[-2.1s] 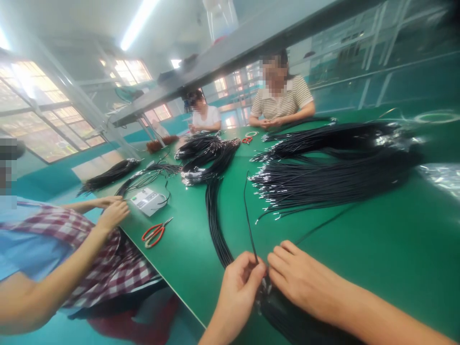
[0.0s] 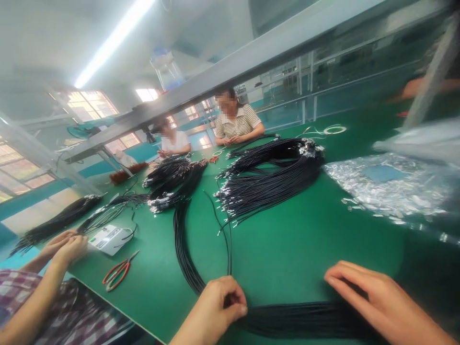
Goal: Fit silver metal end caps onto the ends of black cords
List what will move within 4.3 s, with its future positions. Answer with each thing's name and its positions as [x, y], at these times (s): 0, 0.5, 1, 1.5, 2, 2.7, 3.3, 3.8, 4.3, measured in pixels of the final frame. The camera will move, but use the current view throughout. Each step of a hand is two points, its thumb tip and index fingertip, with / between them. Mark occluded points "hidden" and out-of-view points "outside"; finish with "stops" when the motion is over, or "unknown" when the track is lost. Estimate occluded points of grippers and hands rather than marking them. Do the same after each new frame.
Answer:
black cord with metal tip: hidden [248, 306] [273, 294] [292, 277] [308, 219] [293, 231] [291, 233] [296, 234] [299, 236]
silver metal end cap: hidden hidden hidden hidden hidden hidden [391, 209] [393, 223] [400, 228]
left hand: [240, 310]/[245, 311] [239, 314]/[246, 314] [243, 296]/[247, 293] [274, 273]/[274, 289] [304, 235]/[300, 210] [319, 232]/[320, 238] [310, 230]/[316, 245] [313, 232]/[322, 241] [318, 235]/[327, 244]
right hand: [330, 279]/[331, 292] [329, 284]/[330, 302] [325, 298]/[322, 302] [321, 280]/[325, 296] [341, 247]/[338, 252] [399, 220]/[386, 220] [407, 223]/[387, 224] [396, 215]/[383, 218] [400, 219]/[388, 225]

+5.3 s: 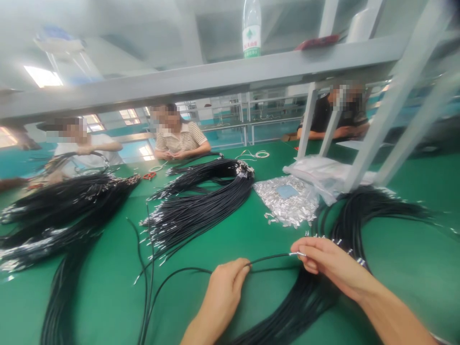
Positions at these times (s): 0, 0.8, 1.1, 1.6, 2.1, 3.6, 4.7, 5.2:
silver metal end cap: [300, 254] [302, 257] [302, 256] [302, 259] [300, 262] [274, 260] [266, 253] [274, 262]
silver metal end cap: hidden hidden hidden hidden hidden hidden [291, 242] [288, 255]
left hand: [247, 266]/[257, 269] [248, 266]/[257, 271] [248, 268]/[257, 269] [253, 269]/[262, 272] [254, 272]/[262, 276] [255, 269]/[264, 280] [249, 266]/[256, 276] [254, 271]/[262, 282]
right hand: [296, 247]/[292, 254] [299, 251]/[292, 256] [298, 251]/[292, 256] [298, 254]/[292, 257] [294, 255]/[289, 261] [267, 264]/[268, 266] [291, 239]/[286, 241] [284, 247]/[283, 251]

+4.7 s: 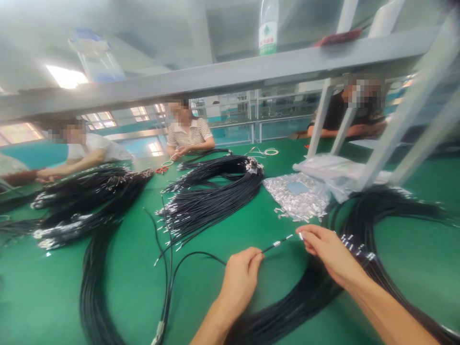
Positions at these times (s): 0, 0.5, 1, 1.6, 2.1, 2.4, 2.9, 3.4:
silver metal end cap: [277, 243] [284, 252] stops
silver metal end cap: [300, 236] [299, 246] [299, 248] [302, 244] [302, 245] [302, 244] [298, 246] [295, 248]
right hand: [301, 232]/[295, 235] [295, 238]/[293, 242] [299, 240]/[294, 244] [304, 238]/[301, 239] [303, 239]/[302, 242] [304, 239]/[302, 241] [298, 242]/[297, 243] [296, 244]/[297, 245]

